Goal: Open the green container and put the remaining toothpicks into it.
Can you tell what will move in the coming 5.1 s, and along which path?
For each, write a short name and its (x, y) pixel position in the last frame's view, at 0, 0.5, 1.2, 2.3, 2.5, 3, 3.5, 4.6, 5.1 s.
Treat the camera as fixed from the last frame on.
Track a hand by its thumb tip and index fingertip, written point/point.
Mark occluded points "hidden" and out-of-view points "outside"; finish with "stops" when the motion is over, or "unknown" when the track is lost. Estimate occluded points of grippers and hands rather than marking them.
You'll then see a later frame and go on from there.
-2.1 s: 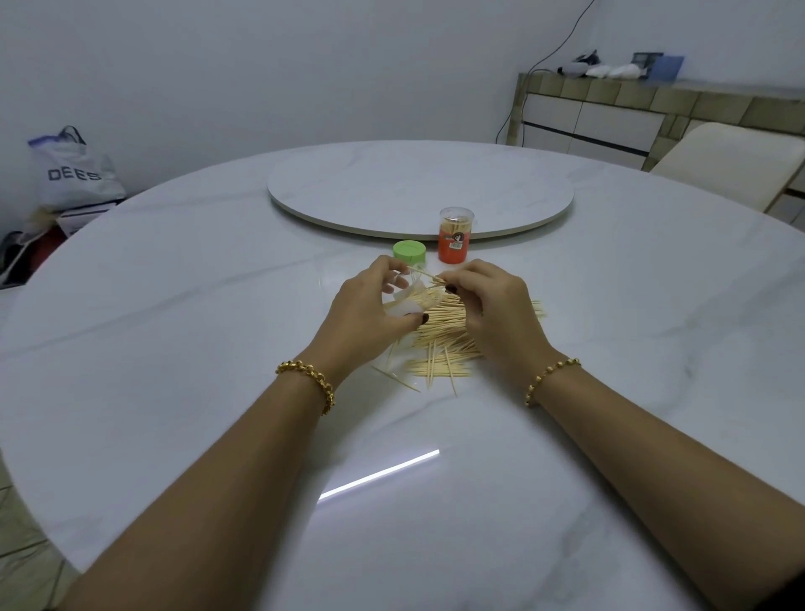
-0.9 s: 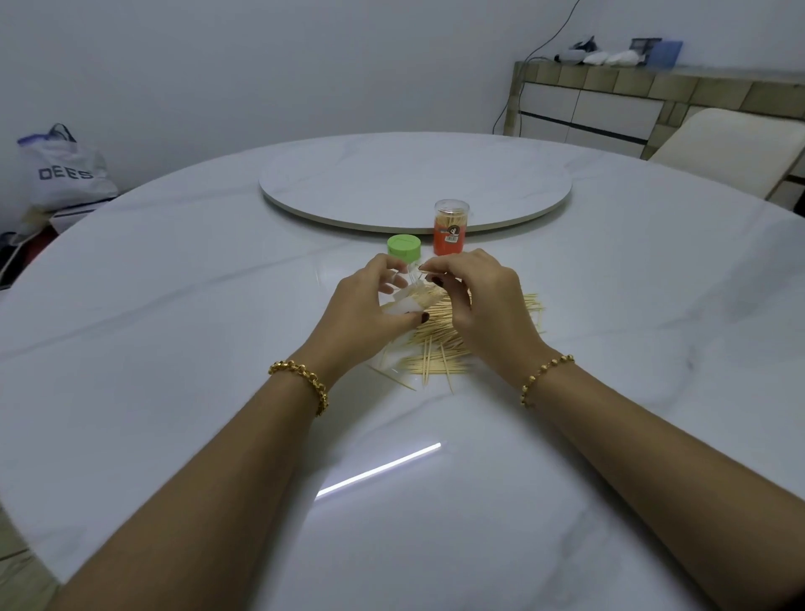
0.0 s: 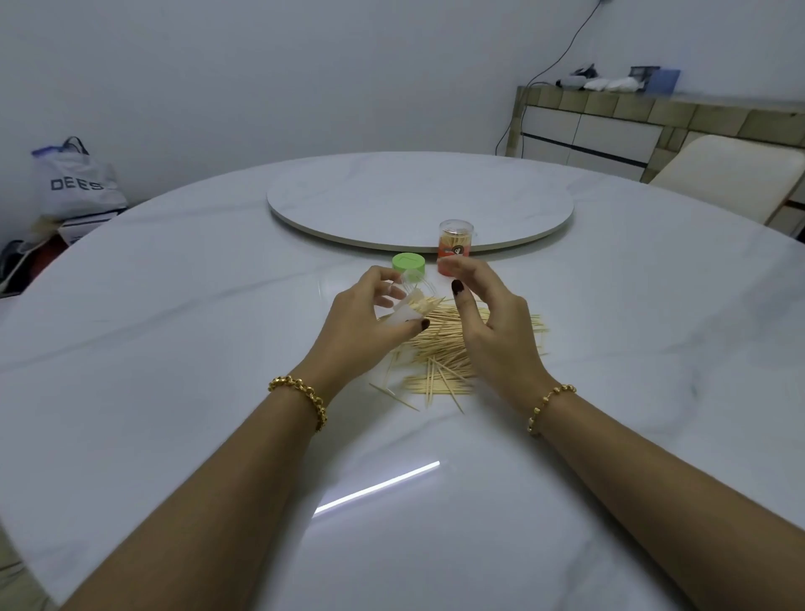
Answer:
clear plastic toothpick container: (401, 305) (403, 306) (403, 302) (394, 301) (394, 301) (396, 299) (386, 290) stops
small bunch of toothpicks: hidden hidden (457, 307) (445, 287) (428, 297) (408, 303) hidden hidden hidden
small bunch of toothpicks: hidden hidden hidden hidden hidden hidden hidden (439, 307) (448, 283)
left hand: (428, 318)/(406, 278) (428, 315)/(406, 280) (426, 323)/(403, 284) (416, 322)/(395, 282) (416, 321)/(396, 282) (414, 319)/(394, 282) (406, 306)/(380, 272) (404, 318)/(381, 283) (406, 315)/(382, 279)
right hand: (460, 284)/(445, 261) (436, 298)/(418, 271) (471, 312)/(465, 308) (469, 285)/(455, 279) (469, 296)/(443, 283) (442, 301)/(411, 251) (428, 286)/(418, 258) (450, 306)/(444, 309) (468, 285)/(455, 288)

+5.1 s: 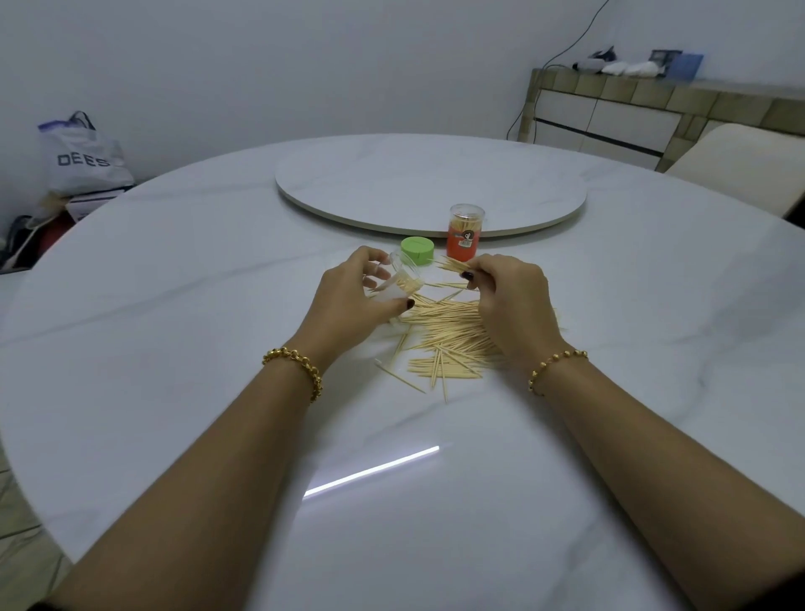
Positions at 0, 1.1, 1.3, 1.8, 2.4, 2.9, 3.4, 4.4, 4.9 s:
clear plastic toothpick container: (394, 277) (407, 287) (406, 285) (403, 275) (397, 271) (398, 280) (389, 280) (401, 286) (397, 284)
small bunch of toothpicks: (458, 267) (407, 290) (404, 289) hidden hidden hidden hidden hidden hidden
small bunch of toothpicks: hidden hidden hidden hidden hidden hidden hidden (450, 299) (445, 268)
left hand: (414, 299)/(391, 262) (426, 309)/(411, 268) (427, 306)/(407, 265) (426, 284)/(404, 258) (417, 286)/(394, 250) (416, 306)/(403, 260) (409, 302)/(389, 261) (421, 311)/(404, 267) (415, 308)/(398, 266)
right hand: (478, 270)/(465, 272) (455, 301)/(422, 275) (460, 295)/(422, 261) (431, 288)/(413, 246) (443, 276)/(417, 257) (444, 268)/(411, 279) (461, 274)/(442, 266) (463, 294)/(458, 294) (475, 274)/(455, 282)

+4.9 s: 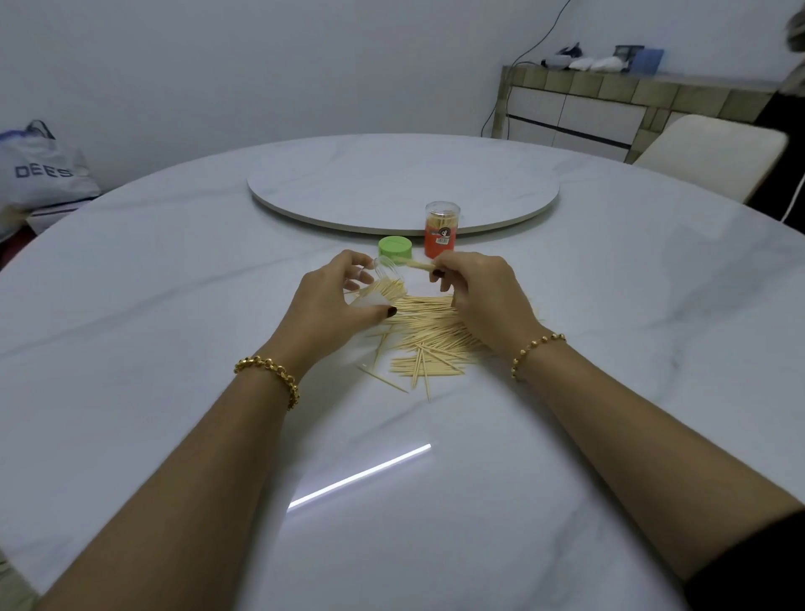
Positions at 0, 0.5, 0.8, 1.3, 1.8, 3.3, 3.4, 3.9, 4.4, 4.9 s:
clear plastic toothpick container: (375, 285) (375, 289) (379, 288) (378, 286) (372, 275) (371, 276) (368, 274) (385, 278) (402, 287) (400, 276)
small bunch of toothpicks: (423, 266) (399, 286) (390, 288) (383, 287) hidden hidden hidden hidden hidden hidden
small bunch of toothpicks: hidden hidden hidden hidden hidden (426, 295) (427, 289) (445, 244) (453, 216) (436, 224)
left hand: (394, 308)/(375, 267) (396, 311)/(377, 268) (397, 310)/(378, 266) (396, 308)/(377, 265) (392, 294)/(368, 257) (393, 292)/(366, 256) (389, 288)/(360, 252) (407, 294)/(381, 253) (425, 307)/(401, 263) (424, 293)/(396, 255)
right hand: (453, 271)/(433, 280) (447, 288)/(420, 277) (443, 296)/(416, 273) (430, 293)/(402, 259) (424, 284)/(414, 226) (443, 291)/(433, 295) (448, 287)/(437, 294) (446, 246)/(431, 251) (451, 216)/(433, 218) (430, 229)/(412, 233)

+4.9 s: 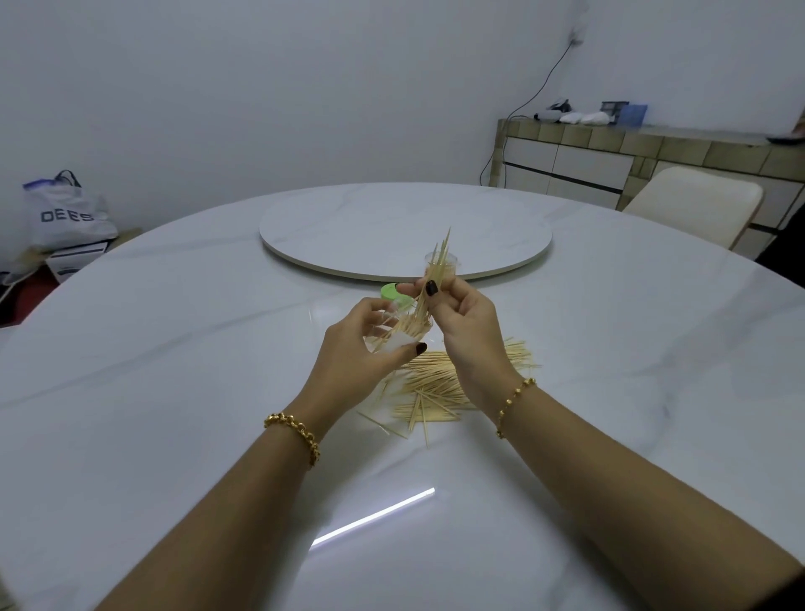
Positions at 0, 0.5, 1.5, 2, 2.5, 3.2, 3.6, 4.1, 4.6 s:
clear plastic toothpick container: (400, 326) (398, 330) (380, 322) (383, 322) (384, 323) (378, 323) (374, 320) (385, 328) (386, 335)
small bunch of toothpicks: (433, 278) (421, 318) (384, 322) hidden hidden hidden hidden hidden hidden
left hand: (422, 342)/(397, 306) (420, 347)/(396, 311) (401, 326)/(381, 302) (404, 335)/(382, 305) (406, 340)/(384, 304) (400, 338)/(377, 304) (398, 331)/(373, 301) (406, 344)/(386, 308) (409, 355)/(390, 314)
right hand: (427, 284)/(411, 286) (442, 284)/(416, 289) (402, 310)/(390, 286) (426, 327)/(394, 295) (435, 325)/(409, 316) (420, 318)/(398, 316) (405, 318)/(384, 304) (425, 302)/(402, 308) (429, 307)/(412, 324)

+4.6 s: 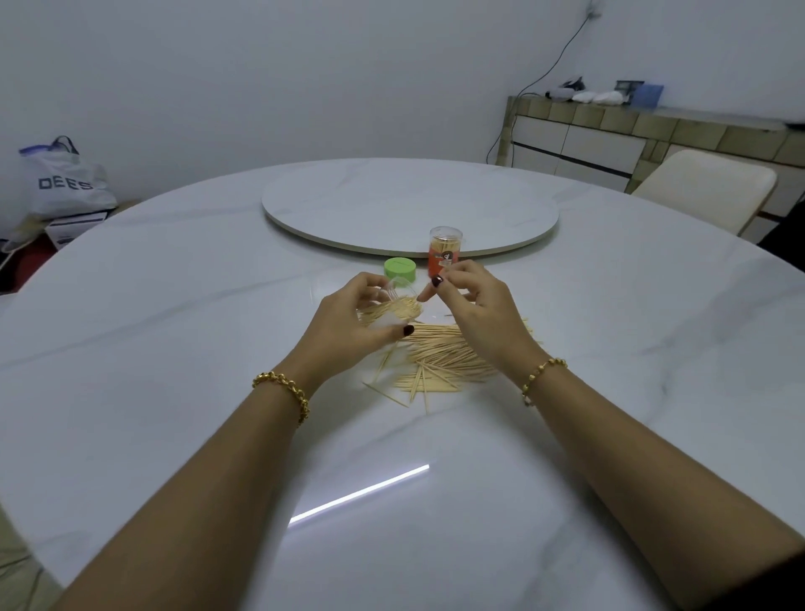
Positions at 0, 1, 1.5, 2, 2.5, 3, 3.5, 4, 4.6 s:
clear plastic toothpick container: (390, 306) (368, 301) (367, 301) (357, 301) (334, 293) (337, 293) (344, 296) (377, 305) (377, 301)
small bunch of toothpicks: hidden hidden hidden hidden hidden (386, 318) (407, 305) (431, 276) (410, 276)
left hand: (413, 327)/(394, 286) (387, 317)/(369, 283) (386, 316)/(367, 285) (378, 316)/(357, 288) (358, 302)/(332, 275) (357, 303)/(332, 275) (365, 309)/(341, 280) (398, 326)/(378, 288) (399, 321)/(379, 284)
right hand: (434, 279)/(417, 296) (418, 360)/(425, 315) (441, 330)/(434, 309) (400, 390)/(403, 335) (372, 354)/(381, 312) (389, 317)/(386, 318) (417, 299)/(409, 300) (434, 255)/(425, 254) (415, 258)/(411, 254)

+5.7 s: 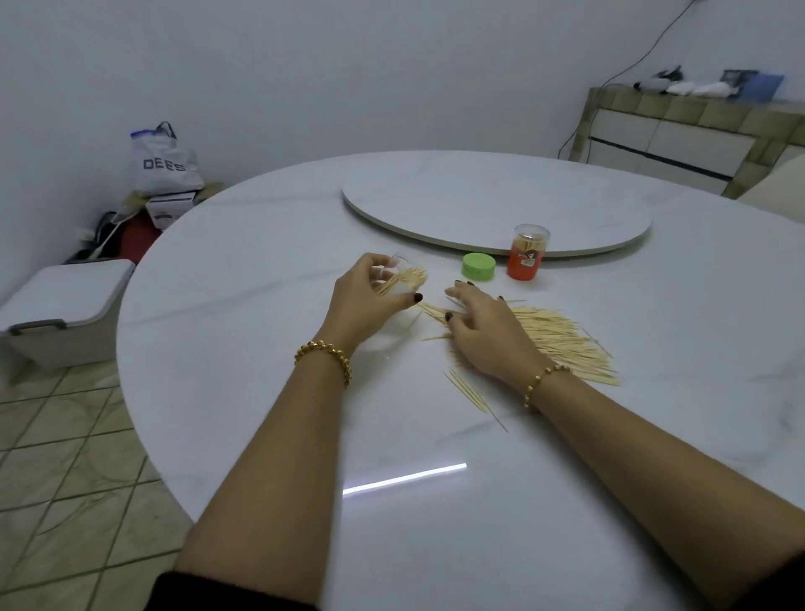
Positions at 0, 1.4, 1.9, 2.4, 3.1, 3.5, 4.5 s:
clear plastic toothpick container: (399, 277) (448, 294) (450, 294) (454, 291) (490, 305) (495, 311) (491, 304)
small bunch of toothpicks: hidden hidden hidden (515, 306) (556, 260) (556, 245) (507, 298)
left hand: (421, 293)/(395, 264) (466, 311)/(447, 280) (468, 312)/(448, 278) (471, 306)/(451, 277) (511, 326)/(487, 281) (518, 337)/(500, 291) (508, 325)/(491, 284)
right hand: (454, 311)/(446, 286) (462, 385)/(473, 334) (492, 336)/(486, 328) (528, 309)/(520, 303) (559, 252)/(546, 253) (563, 234)/(546, 236) (535, 272)/(508, 268)

